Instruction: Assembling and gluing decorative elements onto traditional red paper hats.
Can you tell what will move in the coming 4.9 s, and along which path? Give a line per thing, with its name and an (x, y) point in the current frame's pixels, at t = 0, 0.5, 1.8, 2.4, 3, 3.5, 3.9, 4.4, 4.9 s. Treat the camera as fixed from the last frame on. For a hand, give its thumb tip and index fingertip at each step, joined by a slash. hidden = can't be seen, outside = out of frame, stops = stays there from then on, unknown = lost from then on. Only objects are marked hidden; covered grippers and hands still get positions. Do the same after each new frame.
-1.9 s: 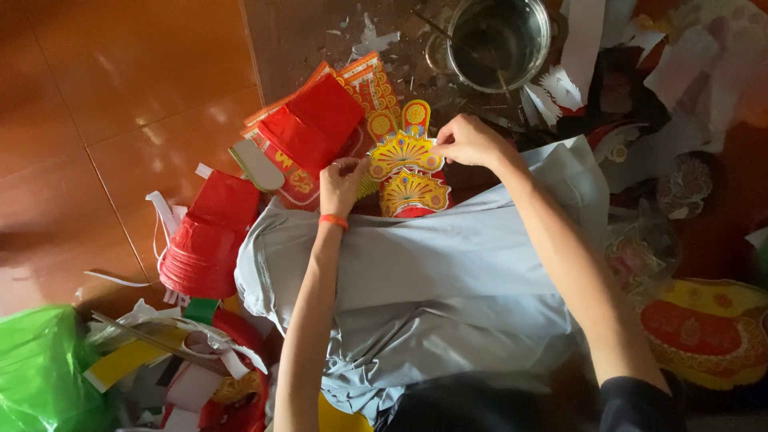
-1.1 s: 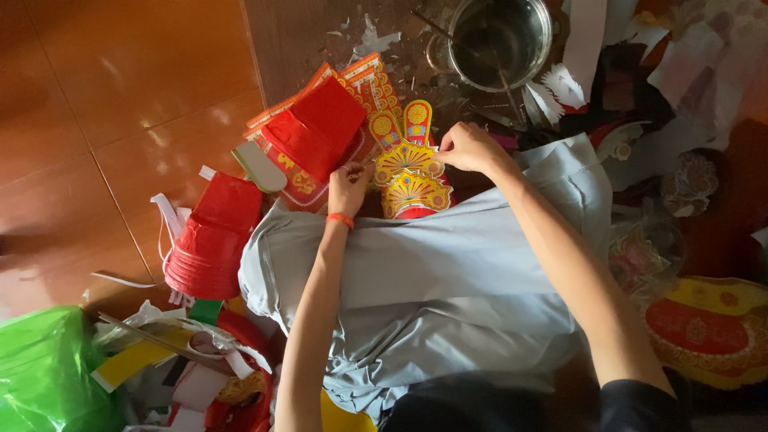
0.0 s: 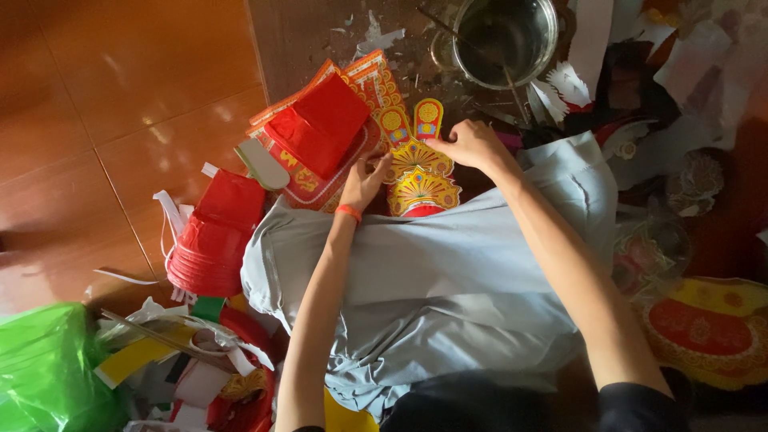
decorated red paper hat with yellow ears: (420, 180) (416, 179) (416, 177) (420, 174) (424, 158) (422, 150) (419, 135) (406, 136) (415, 155)
yellow fan-shaped paper ornament: (418, 157) (414, 158) (415, 155) (417, 150) (415, 135) (410, 126) (405, 108) (392, 108) (395, 132)
left hand: (388, 157)/(386, 155) (404, 150)/(394, 144) (400, 149)/(395, 145) (398, 150)/(394, 148) (389, 146)/(396, 149) (354, 142)/(373, 129) (397, 192)/(380, 139) (390, 180)/(391, 163) (407, 202)/(362, 156)
right hand: (427, 146)/(453, 149) (417, 148)/(446, 154) (423, 158)/(440, 147) (429, 150)/(447, 143) (433, 130)/(436, 124) (437, 119)/(442, 106) (438, 102)/(429, 94) (438, 235)/(429, 220) (401, 213)/(394, 190)

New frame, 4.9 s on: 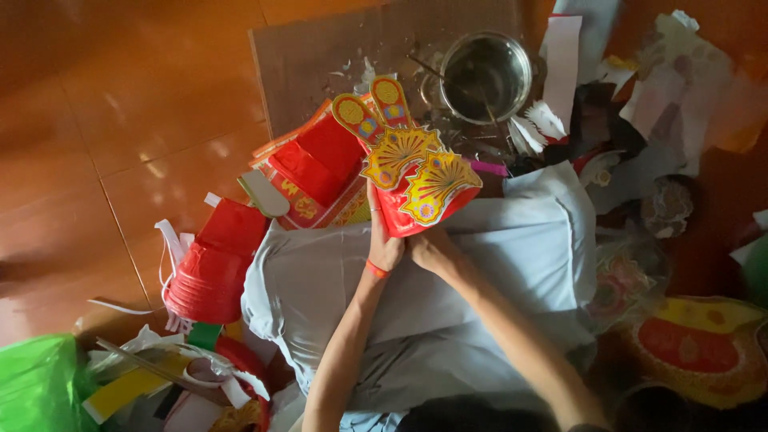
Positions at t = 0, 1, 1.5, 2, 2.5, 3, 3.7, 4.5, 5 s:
decorated red paper hat with yellow ears: (418, 174) (309, 135) (189, 103) (213, 113) (196, 115) stops
yellow fan-shaped paper ornament: (400, 154) (287, 110) (169, 70) (197, 97) (186, 83) hidden hidden hidden hidden
light grey cloth: (422, 294) (422, 294) (422, 294) (422, 294) (422, 294) (435, 313) (437, 301) (443, 321) (438, 300)
left hand: (412, 217)/(369, 175) (303, 178)/(259, 152) (184, 123)/(169, 112) (203, 140)/(178, 131) (200, 165)/(179, 161) (292, 336)/(270, 355) (270, 349)/(266, 358) (276, 263)/(269, 246) (333, 418)/(330, 410)
right hand: (404, 230)/(397, 208) (397, 230)/(374, 212) (476, 252)/(461, 241) (492, 253)/(477, 238) (498, 256)/(487, 239) (569, 233)/(597, 234) (617, 219)/(621, 226) (603, 233)/(607, 218) (618, 188)/(619, 201)

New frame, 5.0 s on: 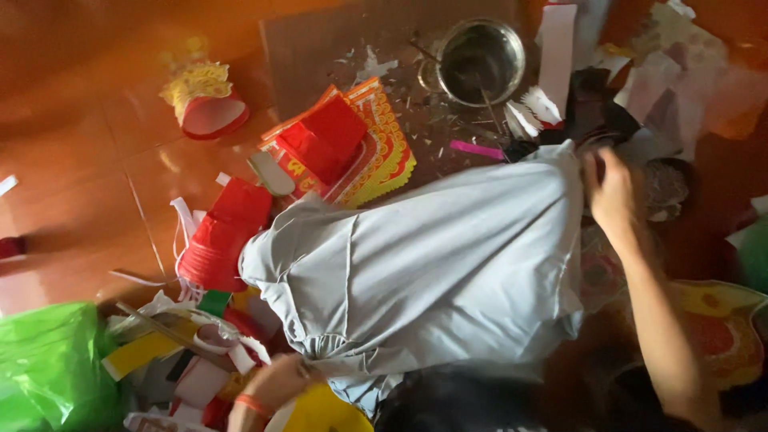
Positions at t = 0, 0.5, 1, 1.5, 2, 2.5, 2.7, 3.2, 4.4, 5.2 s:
light grey cloth: (422, 264) (417, 288) (425, 276) stops
plain red paper hat: (324, 137) (324, 137) (324, 137) (324, 137) (345, 110) (373, 147) (405, 122) (394, 150) (350, 165) (351, 166)
plain red paper hat: hidden hidden hidden hidden (300, 117) (315, 143) (316, 140) (312, 138) (296, 153) (296, 153)
wooden glue brush: (490, 108) (490, 108) (490, 108) (490, 108) hidden hidden hidden hidden (498, 90) (527, 83)
left hand: (322, 368)/(320, 364) outside (267, 316)/(269, 323) (283, 191)/(280, 198) (319, 142)/(316, 155) (308, 144)/(310, 169) (286, 136)/(295, 165) (301, 144)/(296, 135) (328, 176)/(342, 157) (304, 174)/(323, 152)
right hand: (589, 157)/(592, 170) (554, 335)/(563, 324) (599, 307)/(613, 312) (465, 185)/(467, 165) (422, 171)/(423, 146) (404, 139)/(411, 104) (432, 120)/(439, 97) (428, 119)/(424, 106) (499, 98)/(494, 89) (569, 122)/(564, 127)

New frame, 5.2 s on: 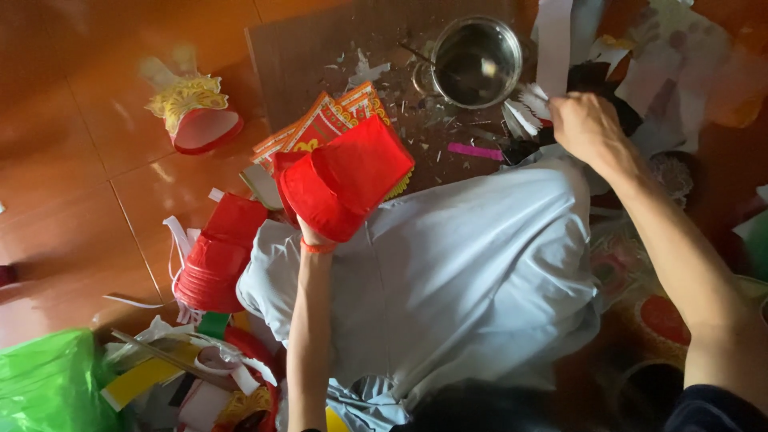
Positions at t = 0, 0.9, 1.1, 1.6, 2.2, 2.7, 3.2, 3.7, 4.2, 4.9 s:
plain red paper hat: (346, 178) (346, 175) (347, 176) (348, 178) (359, 186) (379, 200) (381, 200) (389, 204) (390, 206) (383, 200)
wooden glue brush: (523, 86) (527, 94) (528, 85) (528, 82) (464, 130) (385, 235) (384, 246) (388, 213) (390, 222) (372, 233)
left hand: (297, 190)/(316, 166) (302, 186)/(323, 166) (302, 187)/(323, 166) (305, 186)/(323, 167) (315, 188)/(332, 173) (345, 199)/(355, 184) (348, 199)/(356, 183) (358, 217)/(368, 199) (365, 229)/(369, 201) (353, 218)/(361, 192)
right hand: (569, 125)/(564, 130) (566, 114)/(561, 111) (564, 118)/(560, 112) (563, 123)/(560, 121) (523, 157)/(512, 152) (445, 226)/(432, 213) (442, 233)/(431, 221) (453, 219)/(441, 204) (455, 224)/(443, 211) (433, 228)/(422, 217)

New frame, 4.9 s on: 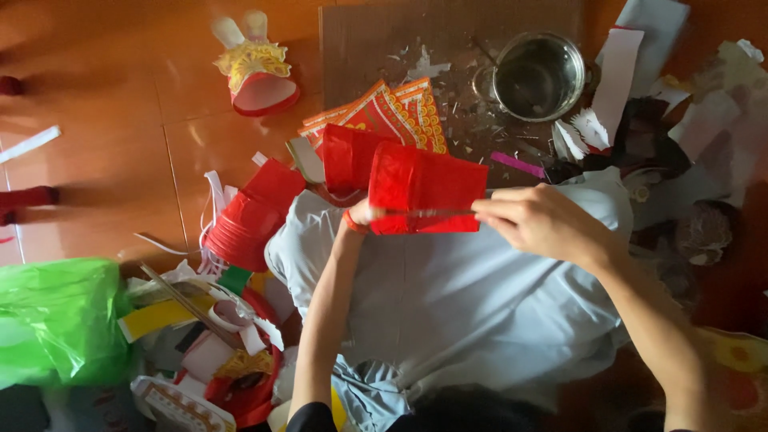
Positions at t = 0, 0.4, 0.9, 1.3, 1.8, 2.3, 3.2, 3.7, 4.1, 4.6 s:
plain red paper hat: (426, 191) (412, 192) (392, 149) (408, 160) (416, 224) (413, 241) (423, 233) (416, 238) (420, 227) (368, 191)
wooden glue brush: (426, 212) (464, 133) hidden hidden hidden hidden (538, 113) stops
yellow fan-shaped paper ornament: hidden hidden hidden (249, 346) (249, 346) (243, 326) (431, 292) (413, 293) (415, 289) (404, 265)
left hand: (391, 203)/(403, 180) (392, 190)/(409, 169) (367, 177)/(384, 157) (397, 207)/(402, 179) (343, 316)/(354, 299) (254, 337)/(253, 343) (381, 296)/(383, 302) (357, 305)/(363, 310) (338, 302)/(375, 272) (358, 280)/(369, 249)
right hand: (485, 219)/(476, 207) (522, 157)/(512, 152) (528, 108)/(542, 93) (439, 172)/(423, 152) (418, 191)/(411, 171) (412, 208)/(406, 195) (422, 213)/(421, 188) (414, 221)/(411, 193) (420, 209)/(415, 171) (491, 186)/(471, 167)

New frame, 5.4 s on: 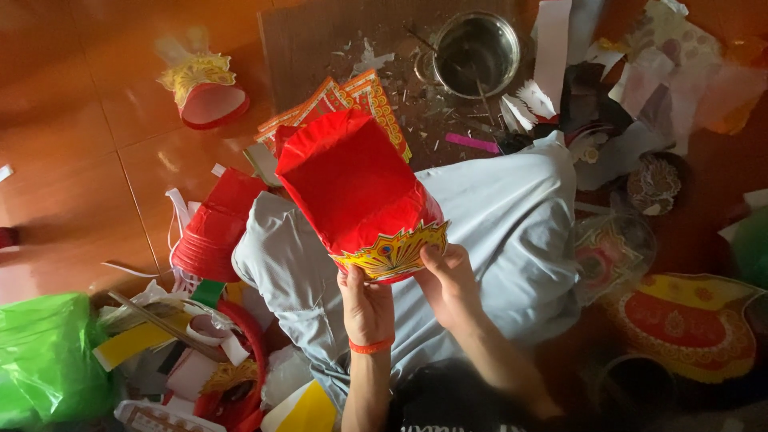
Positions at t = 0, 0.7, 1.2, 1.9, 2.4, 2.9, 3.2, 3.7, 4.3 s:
plain red paper hat: (358, 192) (380, 192) (381, 193) (380, 194) (396, 177) (369, 182) (371, 201) (370, 204) (350, 197)
yellow fan-shaped paper ornament: (391, 252) (400, 243) (398, 240) (394, 231) (411, 215) (394, 215) (387, 230) (375, 240) (354, 244)
left hand: (349, 268)/(352, 250) (359, 258)/(369, 241) (357, 253)/(368, 241) (355, 248)/(369, 234) (372, 255)/(378, 254) (364, 283)/(387, 270) (362, 256)/(394, 230) (331, 221)/(369, 196) (318, 243)/(345, 208)
right hand: (427, 251)/(410, 246) (428, 247)/(414, 238) (434, 238)/(412, 233) (429, 230)/(409, 229) (450, 218)/(435, 220) (434, 212)/(419, 226) (424, 231)/(411, 247) (423, 244)/(408, 266) (420, 251)/(413, 252)

